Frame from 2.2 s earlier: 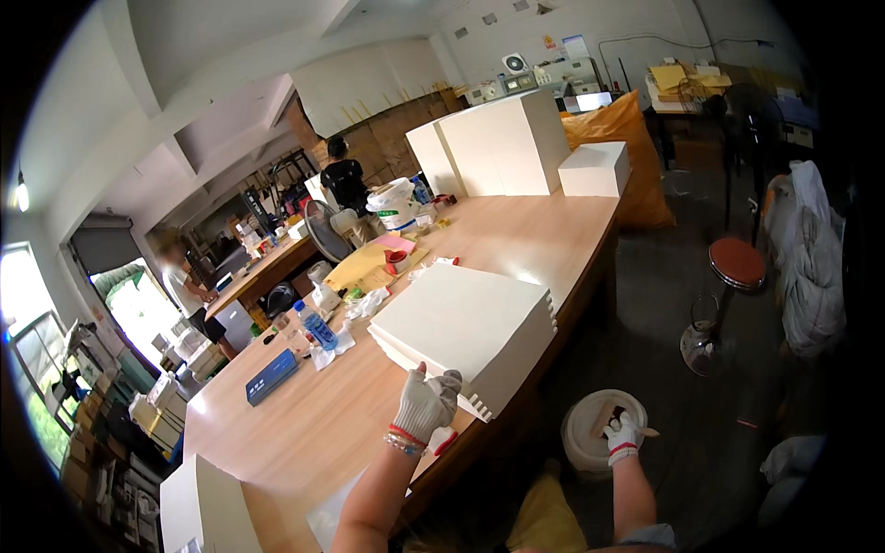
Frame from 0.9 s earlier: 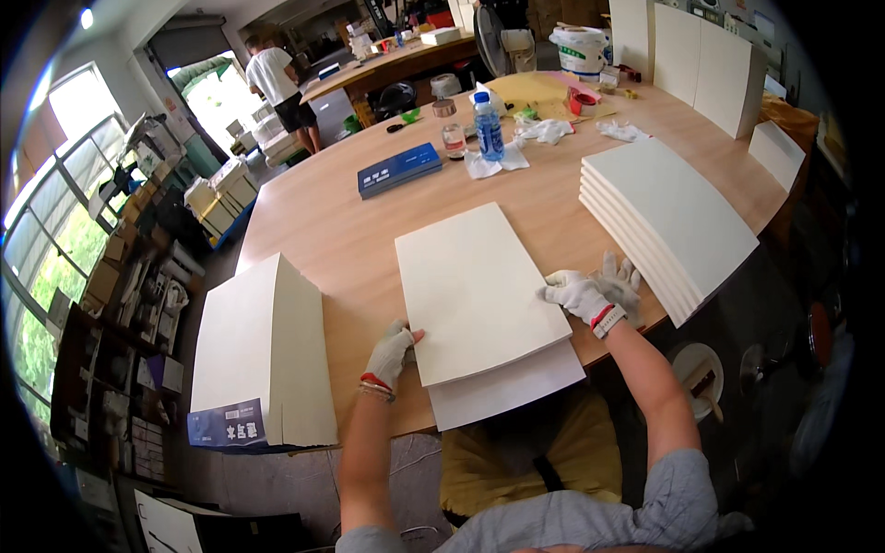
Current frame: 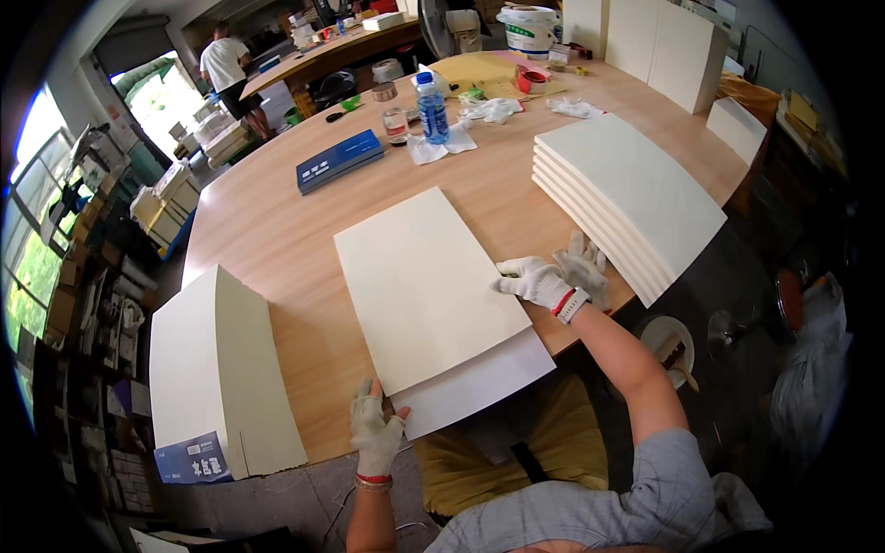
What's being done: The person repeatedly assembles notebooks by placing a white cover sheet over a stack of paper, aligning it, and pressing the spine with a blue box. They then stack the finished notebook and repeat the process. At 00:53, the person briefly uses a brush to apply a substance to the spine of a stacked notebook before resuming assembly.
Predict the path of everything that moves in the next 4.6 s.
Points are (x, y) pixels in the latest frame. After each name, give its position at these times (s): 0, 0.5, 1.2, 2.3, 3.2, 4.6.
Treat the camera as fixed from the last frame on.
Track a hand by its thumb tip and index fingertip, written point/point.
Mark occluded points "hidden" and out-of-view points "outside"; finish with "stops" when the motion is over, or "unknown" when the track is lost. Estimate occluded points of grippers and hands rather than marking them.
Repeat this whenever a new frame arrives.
cream paper pad: (427, 286) (428, 288) (432, 282) (415, 270) (415, 270) (352, 347)
blue and white cover strip: (476, 387) (475, 386) (483, 369) (446, 345) (457, 345) (372, 414)
loose work glove with red cuff: (584, 268) (584, 268) (584, 268) (472, 374) (579, 265) (584, 292)
left hand: (405, 411)/(376, 382) (403, 410)/(376, 382) (412, 399)/(410, 365) (405, 357)/(479, 321) (408, 358)/(476, 325) (359, 430)/(371, 436)
right hand: (493, 283)/(497, 274) (492, 288)/(500, 281) (511, 318)/(511, 311) (471, 365)/(457, 361) (552, 269)/(560, 254) (428, 305)/(426, 310)

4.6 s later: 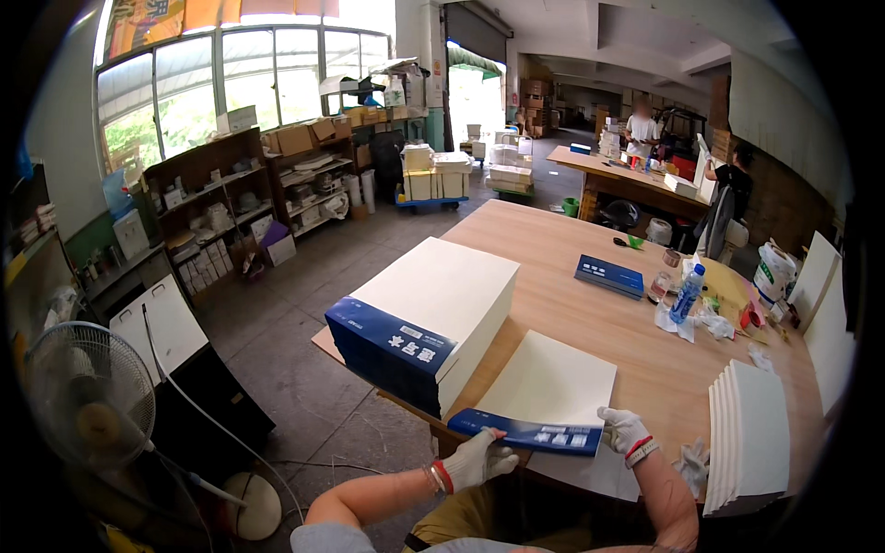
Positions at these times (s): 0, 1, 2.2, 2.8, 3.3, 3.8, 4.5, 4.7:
cream paper pad: (546, 388) (429, 291) (432, 302) (427, 289) (422, 290) (548, 297) stops
blue and white cover strip: (526, 433) (392, 333) (396, 345) (393, 333) (387, 334) (395, 324) stops
left hand: (504, 434)/(503, 445) (358, 312)/(317, 305) (319, 326)/(310, 311) (375, 341)/(353, 316) (404, 354)/(408, 337) (350, 330)/(349, 300) (739, 443)/(730, 454) (753, 426)/(742, 443)
right hand: (604, 408)/(596, 411) (490, 297)/(495, 302) (535, 250)/(516, 256) (522, 250)/(516, 255) (519, 251)/(512, 256) (602, 348)/(587, 344) (685, 534)/(691, 525) (679, 540)/(684, 531)

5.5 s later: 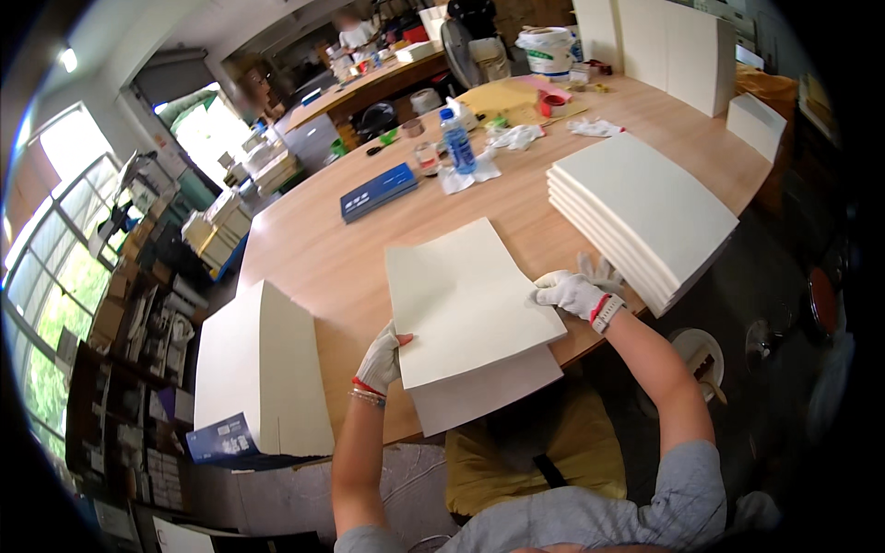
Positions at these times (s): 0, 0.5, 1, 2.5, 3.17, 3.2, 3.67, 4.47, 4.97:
cream paper pad: (470, 300) (450, 305) (454, 304) (447, 292) (448, 282) (448, 282) (448, 282) (435, 294) (225, 342)
blue and white cover strip: (488, 393) (488, 393) hidden (472, 354) (478, 346) (477, 346) (476, 351) (443, 351) (232, 430)
loose work glove with red cuff: (602, 279) (602, 279) (602, 279) (602, 279) (428, 400) (415, 403) (568, 311) (593, 289) (593, 289)
left hand: (413, 333)/(417, 317) (402, 349)/(396, 345) unknown
right hand: (533, 290)/(531, 288) (510, 298)/(514, 288) (513, 304)/(517, 290) (508, 327)/(519, 308) (428, 408)/(429, 398) (419, 408)/(421, 401) (560, 333)/(562, 312) (482, 267)/(479, 273) (301, 309)/(305, 305)

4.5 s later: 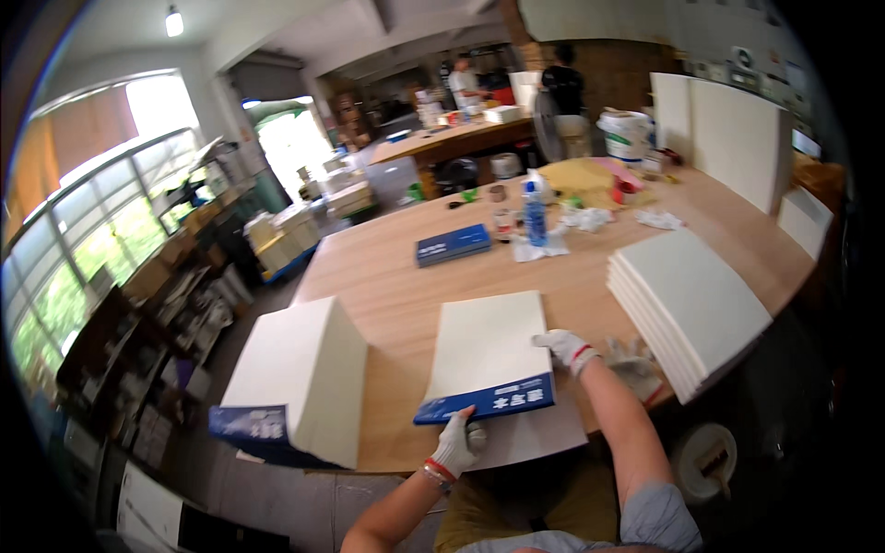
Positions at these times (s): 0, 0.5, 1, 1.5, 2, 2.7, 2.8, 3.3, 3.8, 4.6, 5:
cream paper pad: (488, 350) (290, 338) (268, 366) (277, 355) stops
cream paper pad: (694, 293) (694, 293) (694, 293) (694, 293) (693, 292) (625, 315) (561, 339) (500, 364) (499, 363) (498, 359) (498, 350)
blue and white cover strip: (485, 401) (280, 413) (254, 422) (238, 422) stops
blue and white cover strip: (526, 435) (526, 435) (526, 435) (526, 435) (526, 435) (526, 435) (526, 435) (526, 435) (513, 444) (523, 439) (503, 409)
left hand: (470, 406)/(468, 421) (267, 415)/(247, 399) (238, 420)/(215, 428) (472, 391)/(474, 368) (667, 317)/(683, 341) (550, 330)/(559, 329) (498, 355)/(508, 347) (448, 388)/(446, 386) (449, 458)/(436, 431) (470, 466)/(475, 416) (455, 422)/(446, 419)
right hand: (534, 335)/(529, 340) (369, 331)/(372, 329) (307, 355)/(326, 352) (588, 390)/(596, 369) (652, 395)/(661, 377) (679, 349)/(649, 350) (650, 337)/(618, 341) (551, 362)/(557, 360) (552, 368)/(559, 365) (547, 395)/(550, 393) (544, 403)/(551, 397)

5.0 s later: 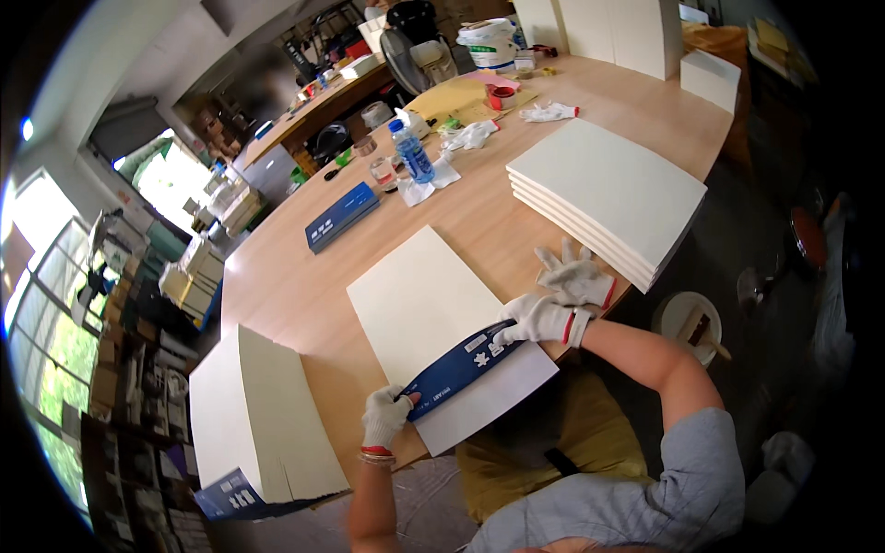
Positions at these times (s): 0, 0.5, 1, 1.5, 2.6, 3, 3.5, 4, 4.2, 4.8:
cream paper pad: (426, 307) (428, 301) (424, 301) (424, 301) (396, 322) (211, 404) (216, 422) (215, 412) stops
blue and white cover strip: (456, 369) (466, 363) (454, 363) (459, 361) (398, 384) (232, 487) (230, 487) (222, 492) stops
loose work glove with red cuff: (574, 276) (574, 276) (467, 388) (446, 399) (578, 275) stops
left hand: (418, 397)/(409, 397) (423, 383)/(449, 335) (429, 380)/(489, 343) (427, 385)/(490, 343) (401, 382)/(406, 391) (234, 485)/(212, 478) (230, 485)/(220, 496) (504, 299)/(510, 276) (600, 232)/(601, 236) (608, 203)/(600, 215)
right hand: (498, 343)/(504, 332) (496, 326)/(501, 303) (466, 400)/(462, 389) (460, 417)/(434, 399) (452, 272)/(448, 272) (273, 345)/(279, 342) (254, 369)/(261, 368) (559, 315)/(557, 297) (595, 339)/(594, 319) (613, 348)/(610, 327)

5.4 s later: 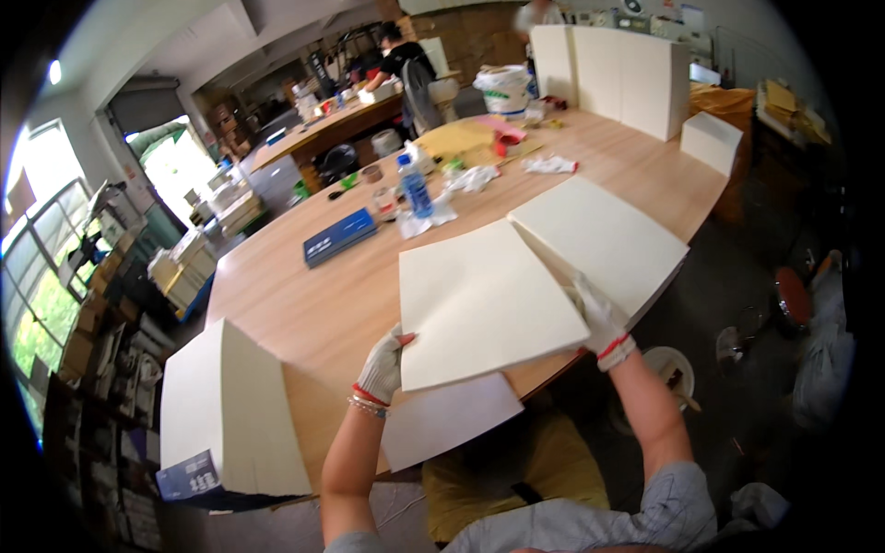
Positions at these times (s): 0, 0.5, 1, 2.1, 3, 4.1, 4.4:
cream paper pad: (485, 303) (418, 343) (418, 343) (412, 340) (415, 324) stops
blue and white cover strip: (451, 420) (451, 420) (452, 423) (457, 418) (439, 387) stops
loose work glove with red cuff: (557, 320) (557, 320) (557, 320) (557, 320) (557, 320) (481, 395) (552, 318)
left hand: (418, 334)/(426, 321) (370, 381)/(370, 379) (397, 452)/(372, 422) (419, 457)/(407, 403) (400, 398)/(429, 354) (405, 402)/(462, 372) (402, 402)/(434, 371)
right hand: (573, 284)/(543, 297) (474, 330)/(481, 326) (476, 336)/(484, 330) (474, 369)/(477, 363) (475, 356)/(481, 335) (479, 417)/(452, 395) (493, 335)/(496, 316)

